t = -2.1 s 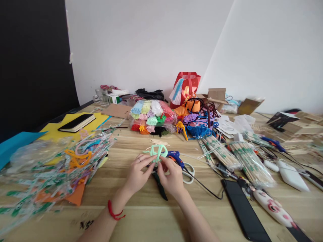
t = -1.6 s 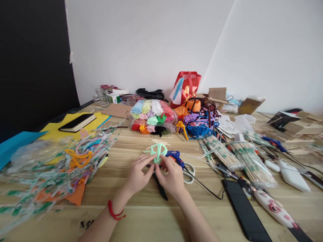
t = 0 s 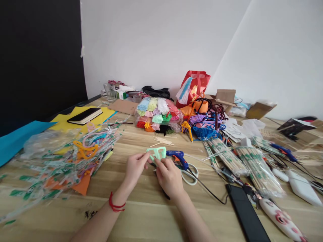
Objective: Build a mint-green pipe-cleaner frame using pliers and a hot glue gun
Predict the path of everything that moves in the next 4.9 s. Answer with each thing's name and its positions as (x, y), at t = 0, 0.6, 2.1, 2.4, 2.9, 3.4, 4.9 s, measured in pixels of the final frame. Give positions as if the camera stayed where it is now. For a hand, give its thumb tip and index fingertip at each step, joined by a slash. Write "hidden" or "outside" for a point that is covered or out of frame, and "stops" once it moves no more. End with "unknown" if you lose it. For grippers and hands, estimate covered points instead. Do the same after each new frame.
left hand: (151, 153)/(151, 160) (149, 150)/(152, 158) (151, 150)/(155, 162) (152, 153)/(151, 166) (150, 153)/(151, 162) (148, 152)/(150, 159) (148, 160)/(157, 154)
right hand: (160, 169)/(153, 160) (160, 168)/(156, 159) (159, 166)/(164, 153) (160, 166)/(164, 153) (160, 168)/(163, 154) (160, 169)/(160, 155) (160, 166)/(160, 152)

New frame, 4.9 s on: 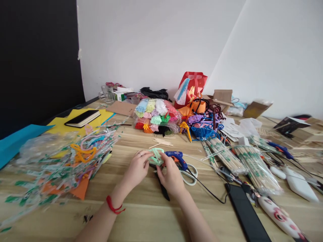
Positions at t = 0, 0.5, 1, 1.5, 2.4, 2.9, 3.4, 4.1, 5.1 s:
mint-green pipe-cleaner frame: (156, 157) (155, 154) (156, 157) (154, 161) (155, 165) (153, 165) (154, 164) (156, 166) (150, 155)
left hand: (147, 161)/(156, 156) (151, 154)/(151, 156) (153, 157)/(154, 160) (152, 156)/(155, 161) (155, 169)/(157, 169) (154, 161)/(154, 161) (157, 164)/(157, 163) (157, 166)/(158, 167) (146, 154)/(147, 155)
right hand: (159, 167)/(159, 154) (159, 166)/(155, 157) (160, 166)/(155, 161) (157, 164)/(154, 160) (161, 163)/(163, 156) (161, 162)/(159, 162) (163, 161)/(161, 164) (161, 161)/(162, 166) unknown

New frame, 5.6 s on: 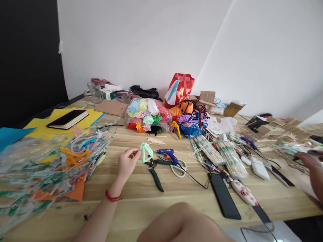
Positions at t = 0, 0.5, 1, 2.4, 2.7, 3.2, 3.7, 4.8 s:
left hand: (140, 152)/(140, 153) (140, 152)/(141, 151) (143, 154)/(145, 153) (148, 157)/(150, 157) (148, 158)/(150, 157) (147, 159)/(148, 158) (147, 159)/(149, 157) (150, 160)/(152, 162)

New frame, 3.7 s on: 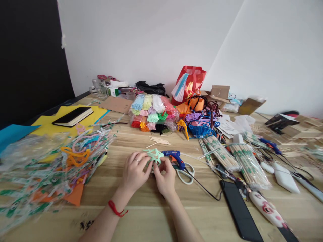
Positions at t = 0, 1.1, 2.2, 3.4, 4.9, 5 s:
mint-green pipe-cleaner frame: (155, 157) (156, 155) (158, 154) (154, 155) (151, 163) (150, 164)
left hand: (150, 163)/(152, 160) (153, 164)/(155, 166) (154, 165)/(156, 156) (144, 153)/(141, 152) (151, 158)/(152, 157) (151, 157)/(152, 157)
right hand: (156, 164)/(158, 161) (157, 162)/(155, 164) (160, 160)/(159, 166) (161, 158)/(156, 160) (158, 160)/(155, 162) (157, 161)/(154, 161)

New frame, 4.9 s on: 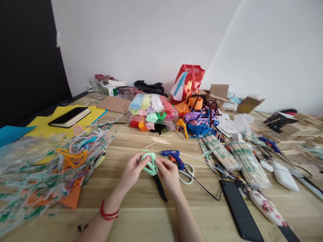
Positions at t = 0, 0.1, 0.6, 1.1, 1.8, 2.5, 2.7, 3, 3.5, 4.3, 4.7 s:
mint-green pipe-cleaner frame: (149, 164) (149, 164) (149, 166) (149, 165) (148, 160) (149, 152) (149, 152) (148, 151) (138, 146) (129, 145) (130, 152)
blue hot glue gun: (174, 156) (174, 156) (174, 156) (174, 156) (174, 154) (169, 151) (168, 151) (168, 151) (168, 153) (168, 159) (166, 158)
left hand: (150, 158)/(151, 157) (150, 158)/(151, 157) (150, 158)/(151, 158) (148, 158)/(148, 161) (143, 154)/(145, 155) (147, 156)/(146, 152) (147, 157)/(146, 152) (147, 157)/(146, 152) (137, 151)/(134, 147) (131, 149)/(128, 145) (135, 154)/(130, 154)
right hand: (157, 161)/(154, 162) (156, 162)/(153, 162) (154, 165)/(154, 164) (157, 162)/(154, 162) (176, 160)/(181, 154) (168, 159)/(173, 152) (168, 159)/(172, 152) (169, 159)/(172, 153) (165, 157)/(172, 154) (178, 154)/(171, 156) (181, 153)/(177, 157)

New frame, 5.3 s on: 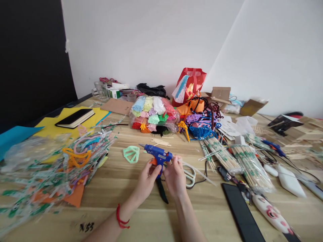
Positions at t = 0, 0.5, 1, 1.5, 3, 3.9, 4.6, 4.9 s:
blue hot glue gun: (159, 155) (159, 155) (158, 153) (166, 158) (150, 156) (152, 157) (158, 162) (159, 165)
left hand: (162, 167)/(162, 161) (160, 166)/(159, 165) (158, 164)/(156, 168) (163, 168)/(162, 175) (158, 165)/(156, 163) (158, 168)/(155, 168) (163, 175)/(161, 173) (163, 178)/(164, 174)
right hand: (176, 157)/(174, 159) (174, 160)/(174, 161) (176, 159)/(175, 161) (166, 159)/(161, 160) (183, 154)/(175, 153) (180, 156)/(181, 162) (173, 160)/(165, 159) (154, 170)/(154, 167)

